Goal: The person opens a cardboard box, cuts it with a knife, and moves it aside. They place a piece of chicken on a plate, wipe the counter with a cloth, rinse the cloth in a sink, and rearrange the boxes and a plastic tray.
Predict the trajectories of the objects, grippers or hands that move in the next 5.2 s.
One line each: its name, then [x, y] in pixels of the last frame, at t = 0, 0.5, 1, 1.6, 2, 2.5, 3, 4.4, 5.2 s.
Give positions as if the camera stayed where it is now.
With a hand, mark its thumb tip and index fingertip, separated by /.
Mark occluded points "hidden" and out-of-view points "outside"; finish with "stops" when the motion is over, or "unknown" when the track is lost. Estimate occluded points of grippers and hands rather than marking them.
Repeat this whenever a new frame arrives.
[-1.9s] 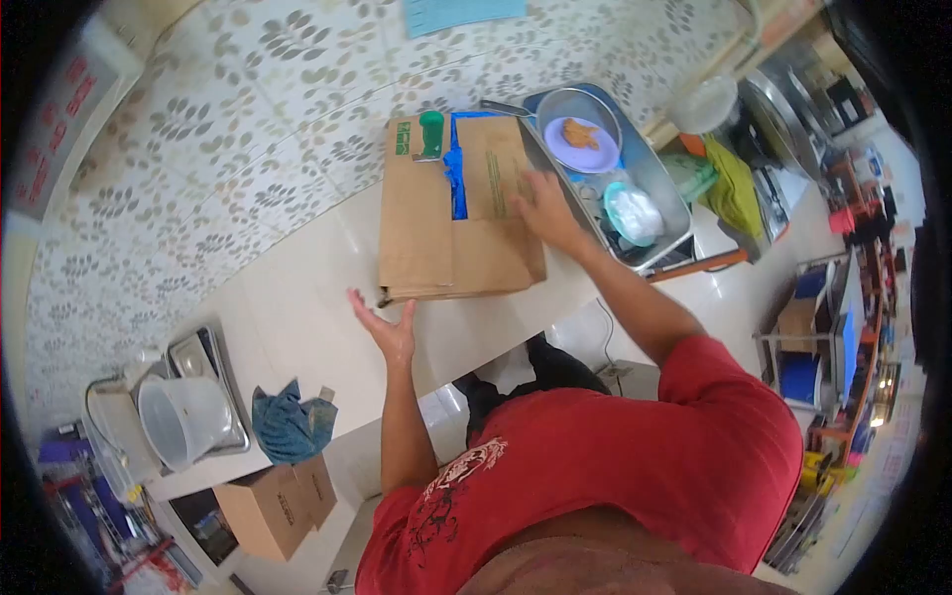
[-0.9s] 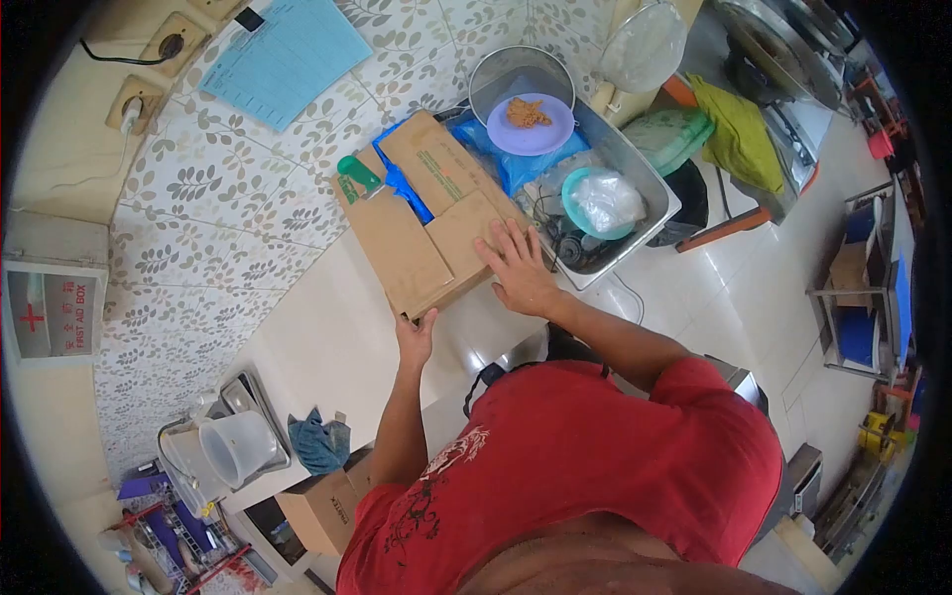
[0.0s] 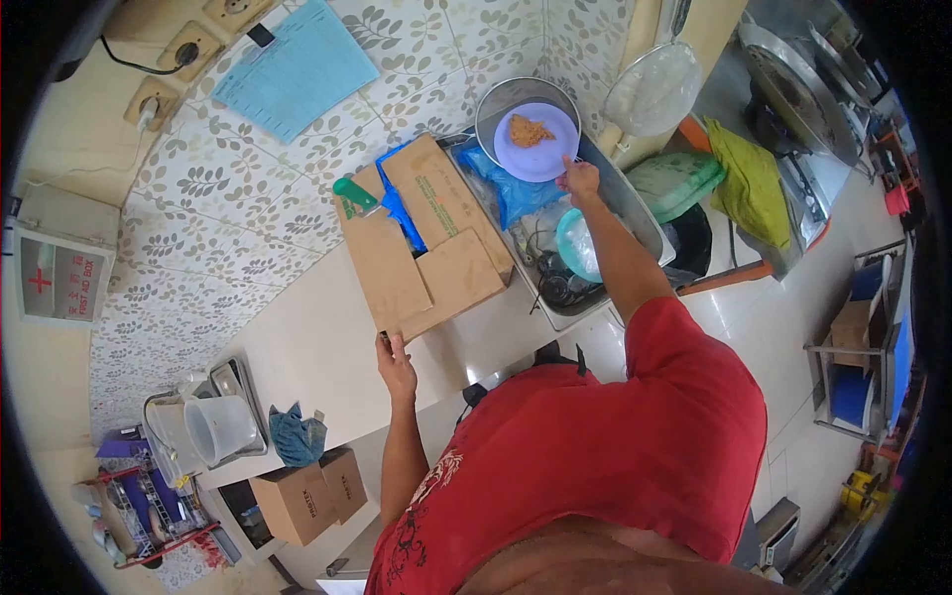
metal strainer holding a purple plate of chicken: [530, 132] [532, 141] [534, 159] [524, 168] stops
blue cloth: [296, 434] [296, 434] [296, 434] [296, 434] [287, 438] [276, 366] [370, 356] [371, 409] [314, 351]
left hand: [394, 333]/[384, 328] [390, 330]/[389, 330] [390, 330]/[388, 331] [392, 335]/[382, 330] [306, 426]/[289, 421] [281, 342]/[260, 342] [380, 381]/[366, 356] [357, 438]/[352, 416] [325, 343]/[307, 329]
right hand: [564, 156]/[566, 163] [566, 161]/[571, 176] [570, 175]/[575, 201] [579, 191]/[579, 204] [612, 270]/[607, 272] [514, 490]/[523, 489] [486, 458]/[494, 454] [486, 435]/[491, 429] [432, 280]/[446, 289]

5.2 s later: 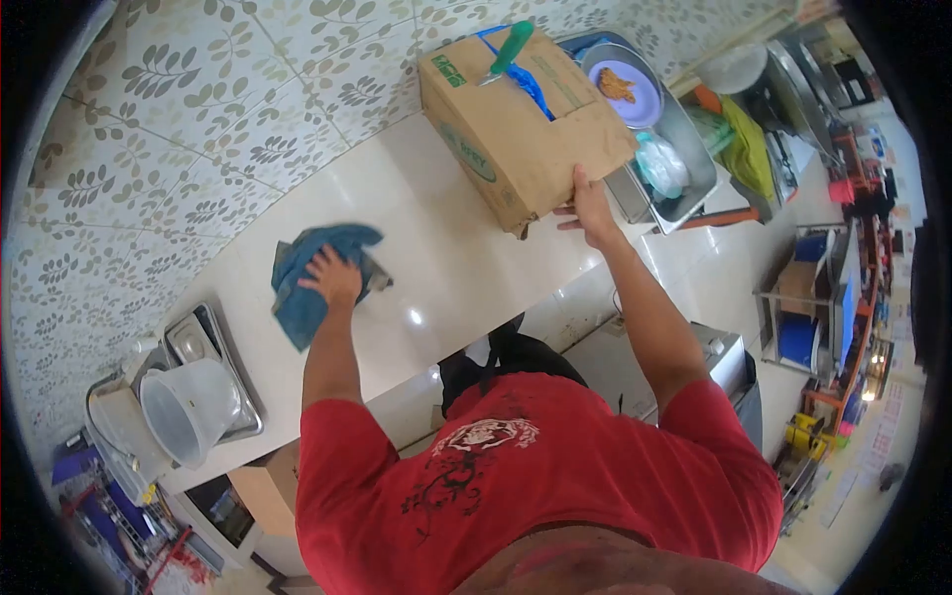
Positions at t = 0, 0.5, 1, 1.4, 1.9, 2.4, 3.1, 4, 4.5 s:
blue cloth: [323, 278] [429, 175] [416, 350] [272, 348] [395, 263] [274, 325] [467, 314] [366, 213] [598, 261]
left hand: [349, 262]/[322, 245] [461, 196]/[448, 174] [436, 384]/[432, 348] [303, 341]/[268, 321] [459, 264]/[441, 233] [280, 309]/[252, 315] [497, 333]/[508, 307] [364, 198]/[335, 192] [558, 275]/[556, 248]
right hand: [579, 164]/[568, 180] [575, 166]/[575, 182] [576, 168]/[574, 182] [608, 303]/[612, 295] [600, 404]/[601, 402] [640, 422]/[639, 420] [641, 370]/[642, 360] [662, 406]/[663, 399] [661, 394]/[660, 387]

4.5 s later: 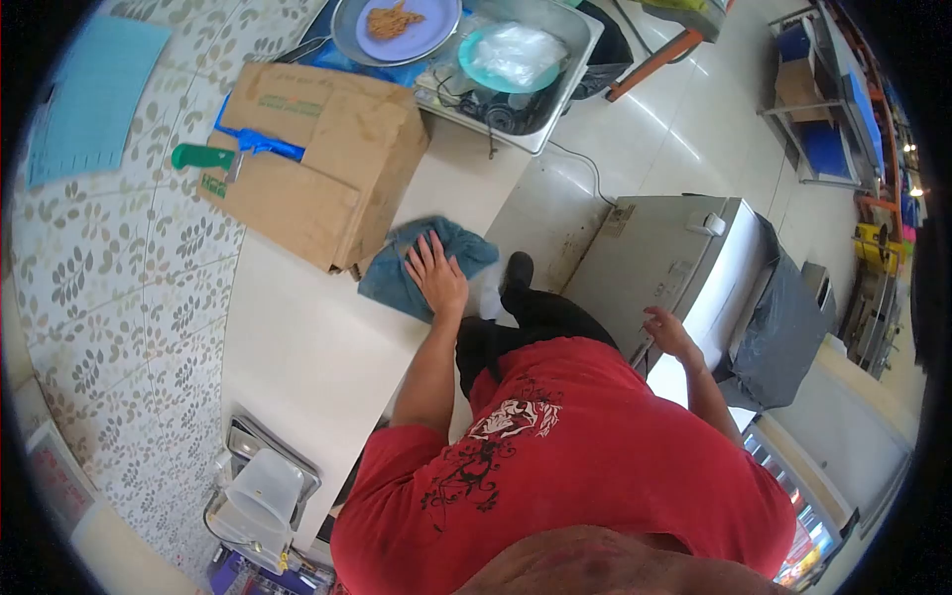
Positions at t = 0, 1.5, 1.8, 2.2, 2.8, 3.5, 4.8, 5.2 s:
blue cloth: [425, 266] [530, 282] [448, 309] [344, 406] hidden hidden [317, 418] [317, 418]
cardboard box with orange print: hidden hidden hidden hidden [627, 563] [629, 493] [447, 394] [398, 374]
left hand: [453, 257]/[433, 233] [520, 314]/[515, 313] [379, 436]/[380, 423] [307, 524]/[304, 516] [344, 440]/[342, 423] [604, 432]/[608, 421] [335, 357]/[362, 333] [298, 373]/[283, 352]
right hand: [649, 323]/[650, 310] [590, 321]/[584, 298] [411, 420]/[407, 407] [313, 497]/[316, 490] [554, 464]/[556, 447] [655, 572]/[659, 560] [549, 439]/[551, 412] [456, 429]/[484, 408]

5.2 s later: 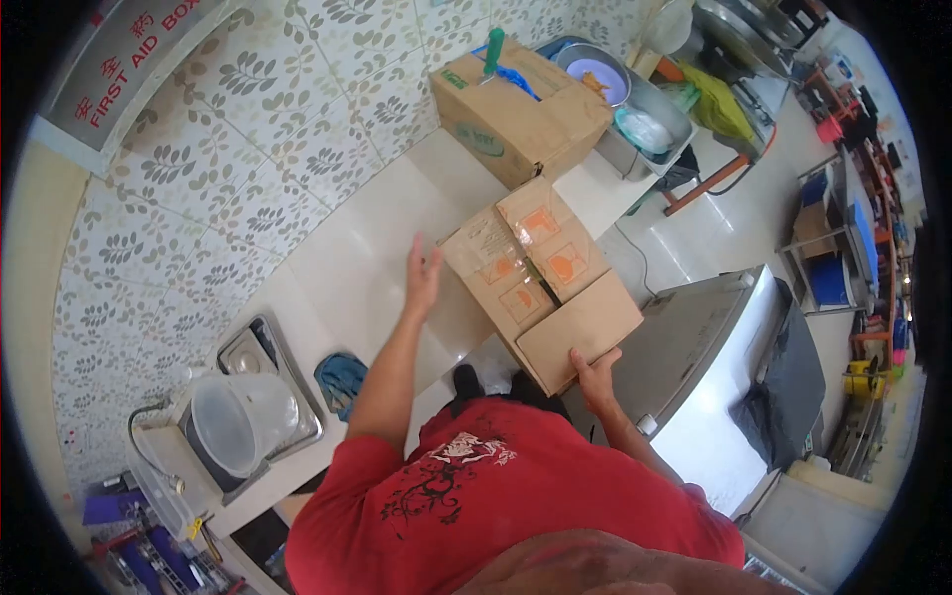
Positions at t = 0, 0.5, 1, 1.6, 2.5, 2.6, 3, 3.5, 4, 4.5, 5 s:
cardboard box with orange print: [540, 283] [496, 271] [447, 177] [451, 190] [434, 186] stops
stack of red plastic egg trays: outside outside outside outside [589, 585] [608, 570] [630, 508] [468, 397] [360, 341] [337, 253] [322, 255]
left hand: [438, 251]/[420, 237] [406, 245]/[381, 241] [421, 217]/[409, 210] [437, 218]/[413, 208] [585, 340]/[580, 288] [612, 429]/[627, 388] [610, 486]/[597, 468] [394, 378]/[408, 373] [300, 356]/[294, 341] [330, 317]/[317, 303] [343, 363]/[328, 347]
right hand: [575, 351]/[599, 342] [535, 340]/[565, 320] [573, 296]/[573, 282] [687, 561]/[690, 562] outside outside [642, 549]/[635, 532] [517, 440]/[517, 415] [402, 340]/[416, 332] [355, 287]/[368, 278] [347, 286]/[364, 282]

